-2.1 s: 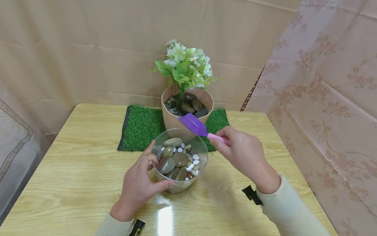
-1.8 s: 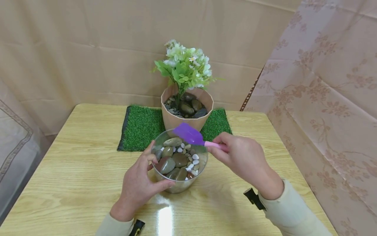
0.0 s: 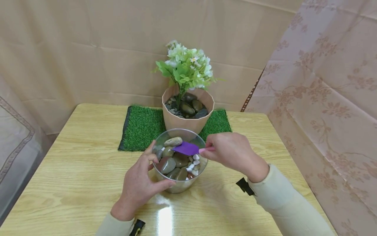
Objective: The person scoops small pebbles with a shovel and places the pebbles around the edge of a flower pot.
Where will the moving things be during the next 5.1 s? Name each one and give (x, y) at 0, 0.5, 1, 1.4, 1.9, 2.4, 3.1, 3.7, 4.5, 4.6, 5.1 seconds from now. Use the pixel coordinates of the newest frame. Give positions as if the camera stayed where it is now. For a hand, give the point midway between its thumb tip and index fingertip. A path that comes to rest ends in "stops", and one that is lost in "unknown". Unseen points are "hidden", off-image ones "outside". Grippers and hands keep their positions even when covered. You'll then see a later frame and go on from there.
purple shovel with pink handle: (191, 149) (190, 149) (187, 149) (183, 150) (182, 152) (180, 152) (180, 151) (180, 148) (187, 137) (188, 135) (195, 123)
light tan oval stone: (173, 142) (173, 142) (171, 142) (169, 144) (169, 144) (167, 144) (166, 142) (167, 139) (173, 127) (175, 126) (182, 113)
right hand: (208, 153) (204, 153) (200, 153) (196, 153) (195, 155) (194, 157) (195, 157) (197, 154) (203, 145) (204, 142) (210, 131)

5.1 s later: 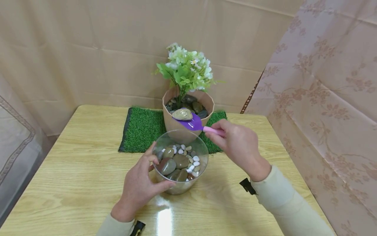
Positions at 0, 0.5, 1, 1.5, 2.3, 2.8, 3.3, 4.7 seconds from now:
purple shovel with pink handle: (195, 124) (199, 118) (200, 115) (202, 114) stops
light tan oval stone: (182, 115) (187, 108) (190, 106) (191, 106) (193, 106) (193, 107) (192, 107) (188, 113)
right hand: (210, 132) (213, 125) (214, 122) (214, 121) (215, 120) (215, 119) (214, 119) (217, 115)

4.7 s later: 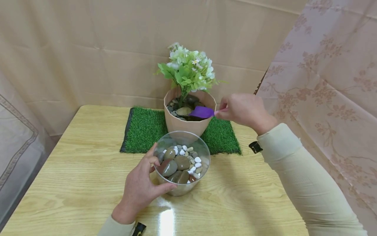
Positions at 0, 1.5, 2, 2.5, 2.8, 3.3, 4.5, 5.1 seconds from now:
purple shovel with pink handle: (206, 113) (203, 119) (198, 138) (194, 151) (194, 152) (194, 154) (189, 159) (186, 163)
right hand: (219, 116) (221, 126) (216, 143) (210, 151) (210, 152) (211, 152) (203, 156) (199, 160)

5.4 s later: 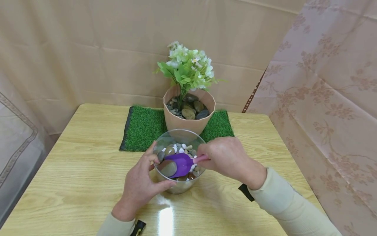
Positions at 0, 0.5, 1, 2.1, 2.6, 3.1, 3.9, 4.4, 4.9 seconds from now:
purple shovel with pink handle: (184, 163) (183, 165) (183, 163) (182, 154) (183, 152) (188, 147) (200, 126) (207, 115) (209, 111)
large gray-brown oval stone: (168, 168) (167, 168) (167, 165) (166, 154) (167, 151) (171, 145) (185, 121) (196, 108) (197, 103)
right hand: (198, 160) (197, 163) (196, 162) (197, 155) (198, 154) (202, 150) (216, 134) (220, 123) (221, 118)

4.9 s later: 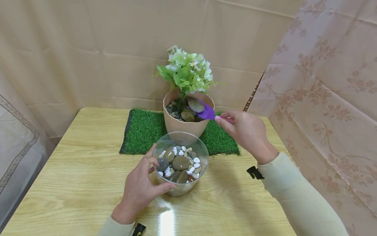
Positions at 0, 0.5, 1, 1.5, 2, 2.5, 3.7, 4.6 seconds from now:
purple shovel with pink handle: (208, 113) (207, 109) (207, 108) (205, 108) (205, 109) (204, 110) (207, 111) (211, 105)
right hand: (219, 119) (216, 115) (215, 113) (213, 114) (213, 114) (213, 115) (218, 115) (223, 112)

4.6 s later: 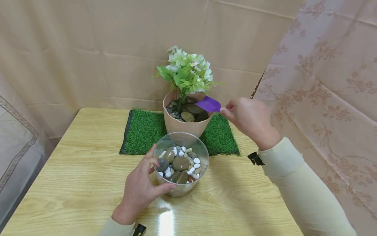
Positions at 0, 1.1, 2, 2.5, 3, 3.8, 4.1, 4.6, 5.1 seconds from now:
purple shovel with pink handle: (211, 106) (200, 133) (197, 153) (197, 157) (197, 158) (193, 164) (192, 166) (189, 167) (186, 168)
olive-brown oblong stone: (183, 178) (183, 178) (183, 178) (183, 178) (183, 178) (181, 179) (180, 179) (178, 178) (175, 177)
right hand: (223, 112) (217, 139) (213, 149) (214, 151) (214, 152) (207, 157) (207, 160) (205, 162) (203, 163)

